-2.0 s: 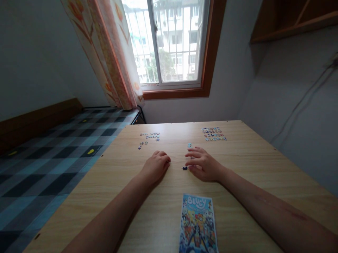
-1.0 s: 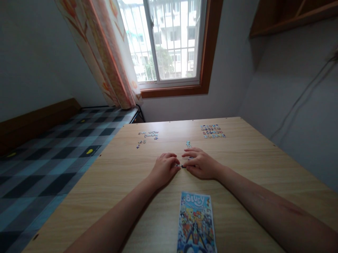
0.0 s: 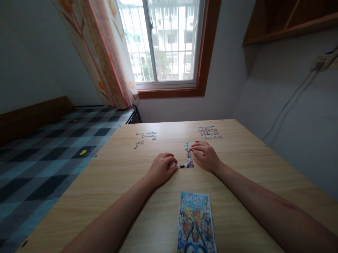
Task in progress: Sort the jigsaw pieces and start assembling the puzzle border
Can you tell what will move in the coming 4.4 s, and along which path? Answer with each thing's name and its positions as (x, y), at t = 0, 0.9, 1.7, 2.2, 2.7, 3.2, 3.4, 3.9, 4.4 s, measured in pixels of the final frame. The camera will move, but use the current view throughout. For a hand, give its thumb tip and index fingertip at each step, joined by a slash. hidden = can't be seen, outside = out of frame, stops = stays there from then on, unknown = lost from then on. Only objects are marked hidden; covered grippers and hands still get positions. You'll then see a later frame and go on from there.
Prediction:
blue purple corner jigsaw piece: (136, 148) (136, 148) (146, 154) (153, 158) (169, 169) (169, 170) (171, 170) (172, 169) (173, 166)
left hand: (176, 168)/(177, 165) (175, 164)/(177, 166) (139, 149)/(141, 147) (150, 158)/(149, 158) (166, 169)/(166, 170) (168, 163)/(170, 166) (170, 171)/(171, 170) (169, 171)/(171, 170) (173, 168)/(174, 168)
right hand: (193, 151)/(189, 152) (194, 151)/(190, 152) (193, 154)/(189, 156) (193, 156)/(190, 157) (193, 157)/(190, 158) (187, 169)/(181, 169) (186, 170)/(179, 168) (185, 171)/(178, 170) (184, 171)/(177, 169)

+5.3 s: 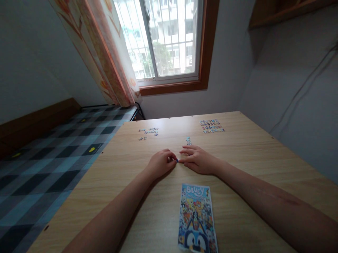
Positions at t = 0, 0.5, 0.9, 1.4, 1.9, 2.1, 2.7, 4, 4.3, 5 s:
light blue edge jigsaw piece: (149, 132) (149, 132) (149, 132) (149, 132) (149, 132) hidden hidden hidden hidden (180, 139)
left hand: (174, 162)/(176, 162) (170, 154)/(171, 158) (165, 150)/(167, 149) (167, 147)/(166, 148) (162, 144)/(163, 145) (157, 142)/(154, 137) (152, 137)/(145, 133) (166, 146)/(168, 147) (176, 140)/(177, 140) (177, 139)/(179, 139)
right hand: (185, 164)/(179, 164) (192, 148)/(187, 145) (192, 146)/(188, 142) (190, 146)/(187, 141) (190, 136)/(187, 133) (190, 137)/(187, 134) (189, 138)/(187, 133) (192, 138)/(186, 137) stops

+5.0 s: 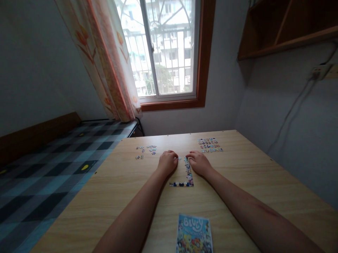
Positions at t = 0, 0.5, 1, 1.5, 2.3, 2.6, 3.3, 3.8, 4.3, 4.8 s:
light blue edge jigsaw piece: (151, 150) (151, 150) (151, 150) (151, 150) hidden hidden hidden (174, 162) (174, 162) (178, 162)
left hand: (176, 158)/(178, 158) (179, 159)/(180, 158) (179, 158)/(181, 158) (180, 159)/(183, 159) (151, 155)/(151, 151) (151, 158)/(152, 155) (156, 169)/(159, 169) (172, 157)/(173, 159) (172, 162)/(175, 161) (175, 162)/(176, 162)
right hand: (191, 159)/(186, 158) (190, 159)/(185, 158) (190, 159)/(185, 158) (189, 160)/(184, 158) (190, 159)/(184, 156) (189, 159)/(185, 155) (189, 160)/(184, 156) (189, 161)/(182, 156) (186, 163)/(181, 160) (185, 165)/(179, 162)

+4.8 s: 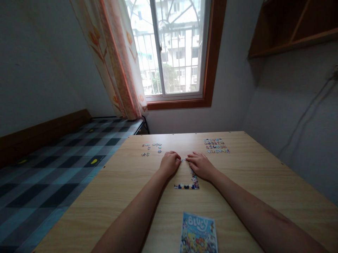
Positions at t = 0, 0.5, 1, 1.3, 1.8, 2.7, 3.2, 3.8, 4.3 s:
left hand: (179, 160)/(181, 160) (181, 159)/(182, 159) (182, 159)/(183, 156) (181, 159)/(183, 159) (181, 159)/(183, 158) (179, 156)/(182, 153) (182, 159)/(184, 156) stops

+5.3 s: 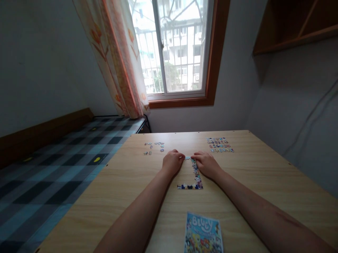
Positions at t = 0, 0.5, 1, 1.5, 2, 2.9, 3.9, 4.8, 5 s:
light blue edge jigsaw piece: (150, 144) (150, 144) (150, 144) (150, 143) (150, 142) (182, 156) stops
left hand: (183, 157)/(185, 158) (179, 156)/(180, 157) (180, 157)/(181, 159) (147, 141)/(150, 141) (149, 144)/(149, 144) (181, 155)/(183, 154) (182, 157)/(183, 156) (181, 159)/(185, 159) (181, 159)/(184, 159)

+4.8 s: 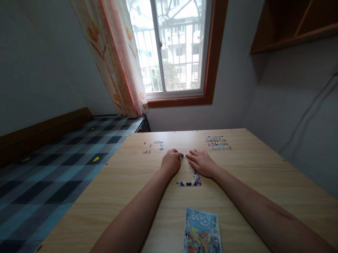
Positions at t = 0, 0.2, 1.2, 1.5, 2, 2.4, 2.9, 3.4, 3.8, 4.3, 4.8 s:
light blue corner jigsaw piece: (161, 145) (161, 145) hidden hidden (172, 153) (171, 156) (174, 157) (177, 156) stops
left hand: (180, 157)/(184, 157) (180, 157)/(183, 157) (167, 150)/(160, 146) (167, 150)/(165, 150) (171, 154)/(174, 152) (169, 154)/(172, 153) (171, 158)/(175, 158) (175, 158)/(178, 156) (175, 156)/(179, 154) stops
right hand: (189, 162)/(185, 156) (189, 162)/(185, 156) (189, 162)/(185, 156) (189, 162)/(185, 156) (189, 162)/(185, 156) (190, 161)/(186, 156) (190, 161)/(186, 156) (190, 162)/(186, 156) (190, 161)/(186, 156) (196, 157)/(189, 151) (197, 157)/(191, 156)

